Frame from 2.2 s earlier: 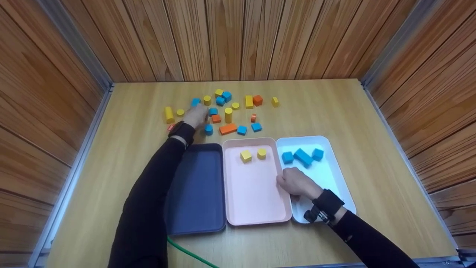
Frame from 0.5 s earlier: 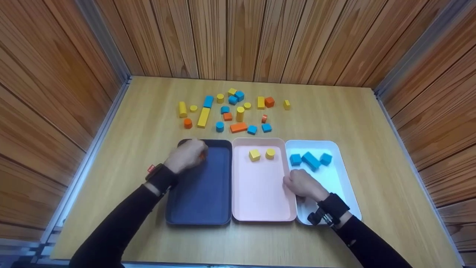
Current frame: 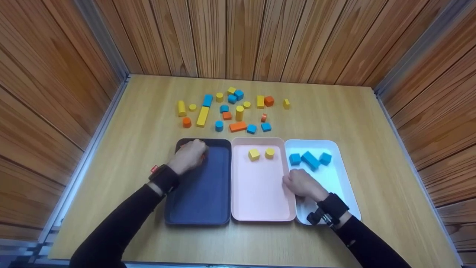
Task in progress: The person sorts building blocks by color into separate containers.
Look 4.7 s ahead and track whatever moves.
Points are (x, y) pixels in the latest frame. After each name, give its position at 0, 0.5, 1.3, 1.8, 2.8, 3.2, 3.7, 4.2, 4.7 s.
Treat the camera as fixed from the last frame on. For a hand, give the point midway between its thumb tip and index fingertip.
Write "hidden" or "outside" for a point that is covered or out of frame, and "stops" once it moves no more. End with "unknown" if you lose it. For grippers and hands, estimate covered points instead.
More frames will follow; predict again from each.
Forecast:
short orange cylinder: (187, 122) (187, 122) (187, 122) (190, 122) (195, 121) (214, 139) (220, 151) hidden hidden
left hand: (205, 157) (208, 156) (193, 118) (196, 119) (201, 123) (221, 141) (225, 154) (226, 156) (225, 149)

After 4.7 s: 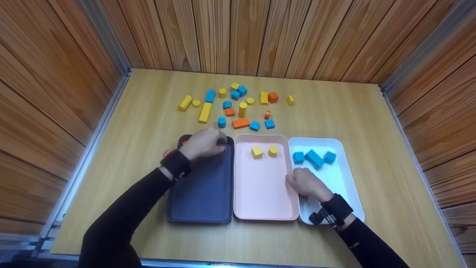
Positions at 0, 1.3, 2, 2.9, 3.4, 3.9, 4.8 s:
long yellow cylinder: (185, 103) (190, 99) (183, 99) (190, 144) (197, 165) (195, 165) (200, 163)
left hand: (228, 146) (190, 104) (185, 105) (194, 148) (196, 169) (194, 169) (199, 169)

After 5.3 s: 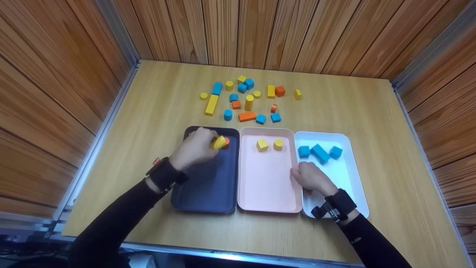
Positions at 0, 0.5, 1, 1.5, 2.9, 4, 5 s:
long yellow cylinder: (219, 143) (246, 137) (268, 144) (268, 146) (247, 151) stops
left hand: (222, 150) (252, 142) (274, 148) (272, 152) (241, 187) stops
right hand: (298, 175) (296, 174) (277, 143) (274, 145) (248, 148) (256, 132) (276, 120)

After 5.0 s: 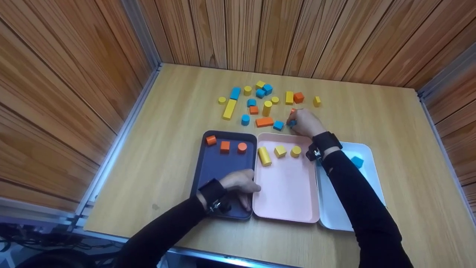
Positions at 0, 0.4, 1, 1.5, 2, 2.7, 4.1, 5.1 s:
flat blue square block: (292, 123) (296, 121) (331, 138) (329, 173) (324, 180) stops
right hand: (294, 127) (296, 125) (328, 141) (326, 177) (322, 184) (322, 183) (288, 120) (279, 127)

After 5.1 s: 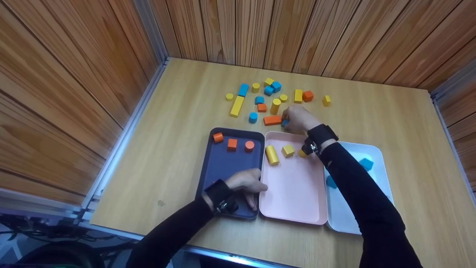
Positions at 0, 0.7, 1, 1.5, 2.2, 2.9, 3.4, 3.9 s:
flat blue square block: (285, 122) (308, 118) (335, 133) (358, 174) (350, 186) stops
right hand: (287, 126) (307, 121) (334, 135) (355, 175) (351, 189) (349, 189) (350, 186) (354, 136)

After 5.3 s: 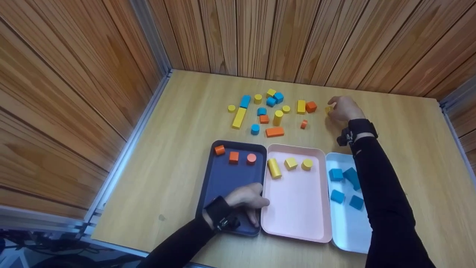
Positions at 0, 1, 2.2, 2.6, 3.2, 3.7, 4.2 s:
small yellow rectangular block: (329, 109) (338, 110) (307, 178) (307, 182) stops
right hand: (332, 110) (340, 112) (306, 180) (305, 185) (305, 187) (310, 169) (320, 128)

